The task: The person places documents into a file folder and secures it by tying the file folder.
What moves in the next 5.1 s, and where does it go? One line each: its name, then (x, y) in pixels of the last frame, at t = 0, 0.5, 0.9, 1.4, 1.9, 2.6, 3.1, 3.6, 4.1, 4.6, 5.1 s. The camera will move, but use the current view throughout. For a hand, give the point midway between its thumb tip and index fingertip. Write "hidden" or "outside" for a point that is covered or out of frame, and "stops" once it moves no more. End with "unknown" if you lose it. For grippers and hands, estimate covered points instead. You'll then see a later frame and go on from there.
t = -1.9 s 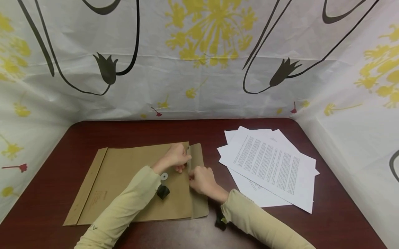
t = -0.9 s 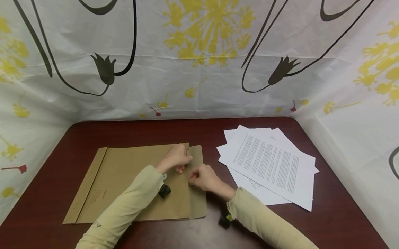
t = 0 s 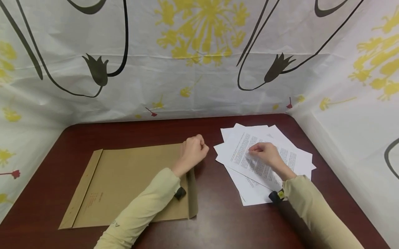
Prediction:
printed white document sheet: (265, 162) (265, 162) (264, 162) (264, 163) (263, 161) (258, 167) (250, 169) (240, 169) (225, 170) (212, 171) (206, 182)
left hand: (206, 147) (220, 158) (221, 158) (222, 159) (225, 151) (222, 147) (221, 151) (208, 144) (194, 143) (184, 145) (187, 149)
right hand: (254, 152) (269, 147) (273, 145) (275, 144) (278, 139) (283, 148) (280, 155) (269, 158) (255, 162) (245, 165) (249, 156)

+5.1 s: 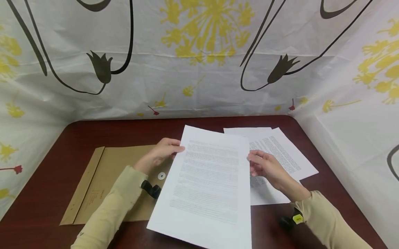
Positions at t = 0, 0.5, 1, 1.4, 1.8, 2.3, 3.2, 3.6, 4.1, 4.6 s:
printed white document sheet: (208, 182) (207, 192) (214, 186) (220, 169) (220, 162) (222, 166) (239, 161) (242, 159) (242, 158) (231, 153)
left hand: (189, 148) (196, 156) (191, 162) (178, 162) (179, 157) (178, 150) (180, 169) (186, 178) (185, 176) (182, 172)
right hand: (251, 156) (246, 155) (255, 155) (269, 149) (273, 153) (270, 165) (288, 157) (291, 154) (291, 153) (279, 151)

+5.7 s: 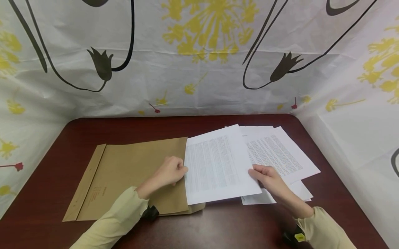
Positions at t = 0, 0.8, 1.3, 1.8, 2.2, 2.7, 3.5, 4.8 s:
printed white document sheet: (213, 165) (207, 167) (203, 168) (199, 169) (199, 168) (199, 168) (201, 168) (199, 164)
right hand: (251, 171) (231, 177) (223, 181) (216, 183) (216, 183) (218, 184) (224, 185) (217, 181)

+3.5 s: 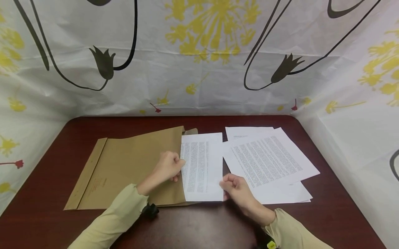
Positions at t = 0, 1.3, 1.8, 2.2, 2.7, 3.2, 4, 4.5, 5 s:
printed white document sheet: (201, 167) (199, 164) (196, 164) (195, 166) (193, 168) (192, 169) (189, 170) (185, 149) hidden
right hand: (224, 185) (217, 181) (211, 180) (205, 179) (203, 181) (199, 180) (196, 177) (184, 176) (185, 178)

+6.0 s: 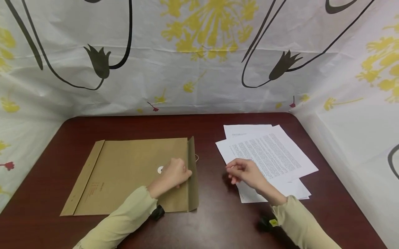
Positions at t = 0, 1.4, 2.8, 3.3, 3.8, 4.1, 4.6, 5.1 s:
printed white document sheet: (266, 155) (266, 156) (265, 158) (267, 153) (258, 146) (245, 146) (224, 157) (220, 167)
left hand: (189, 174) (223, 147) (224, 147) (224, 137) (217, 145) (203, 144) (186, 140) (185, 141)
right hand: (230, 170) (307, 161) (312, 159) unknown

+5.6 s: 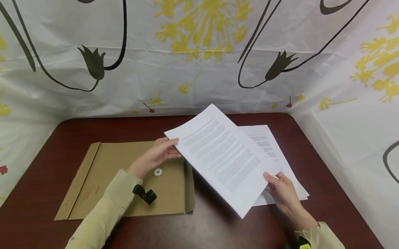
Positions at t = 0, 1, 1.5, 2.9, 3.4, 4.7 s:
printed white document sheet: (222, 156) (208, 162) (207, 166) (200, 182) (196, 194) (214, 166)
left hand: (184, 141) (185, 149) (183, 146) (186, 156) (191, 165) (175, 158)
right hand: (267, 170) (252, 181) (243, 193) (245, 174) (246, 167) (269, 161)

